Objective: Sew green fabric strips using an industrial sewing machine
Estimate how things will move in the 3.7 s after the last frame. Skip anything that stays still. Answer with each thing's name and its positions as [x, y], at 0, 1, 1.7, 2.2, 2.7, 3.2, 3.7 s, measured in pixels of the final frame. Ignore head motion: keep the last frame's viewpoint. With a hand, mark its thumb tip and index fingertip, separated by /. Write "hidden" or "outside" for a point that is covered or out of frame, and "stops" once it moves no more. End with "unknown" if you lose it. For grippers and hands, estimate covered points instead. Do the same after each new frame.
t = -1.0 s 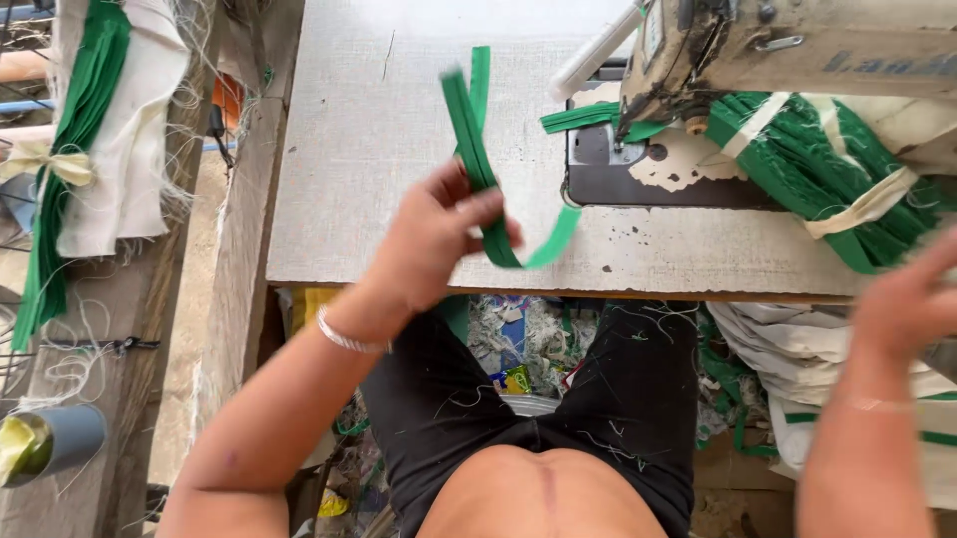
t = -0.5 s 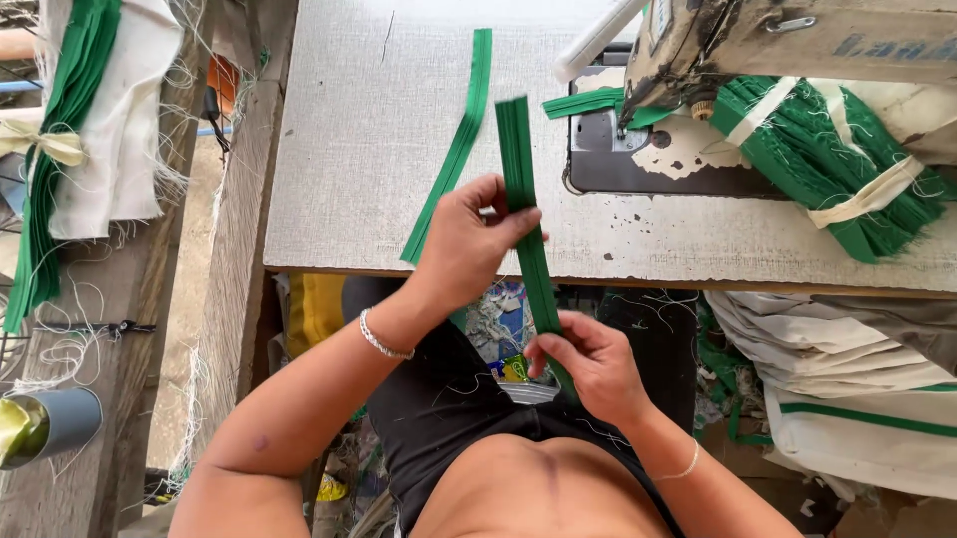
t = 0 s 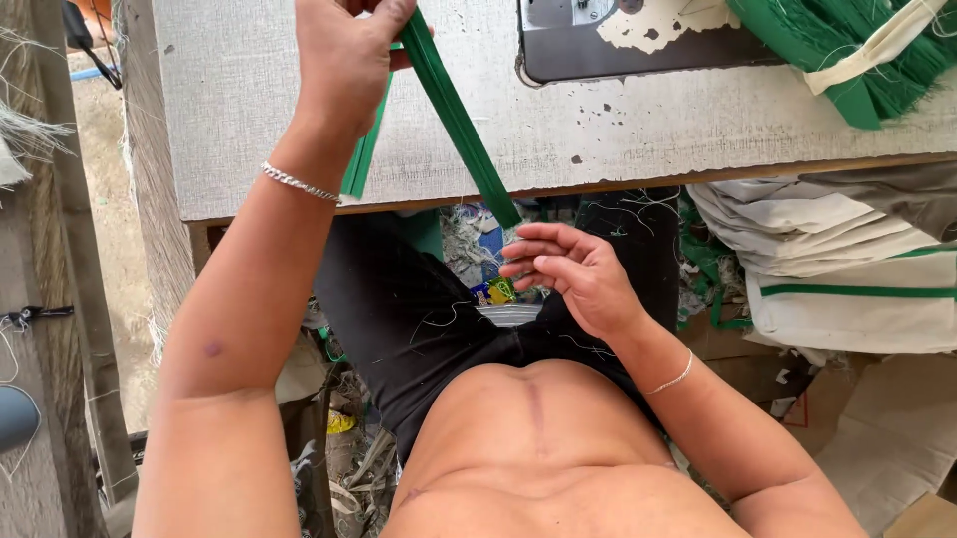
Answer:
green zipper strip: [446, 99] [444, 80] [562, 190] [576, 143] [587, 128] [586, 114] [583, 124]
left hand: outside outside [459, 256]/[453, 257] [548, 157]/[558, 120] [544, 20]/[571, 13] outside outside
right hand: [534, 263]/[518, 232] [507, 244]/[498, 249] [683, 94]/[685, 109] [561, 63]/[609, 57] [575, 116]/[585, 74] [577, 83]/[585, 39] [575, 80]/[581, 37]

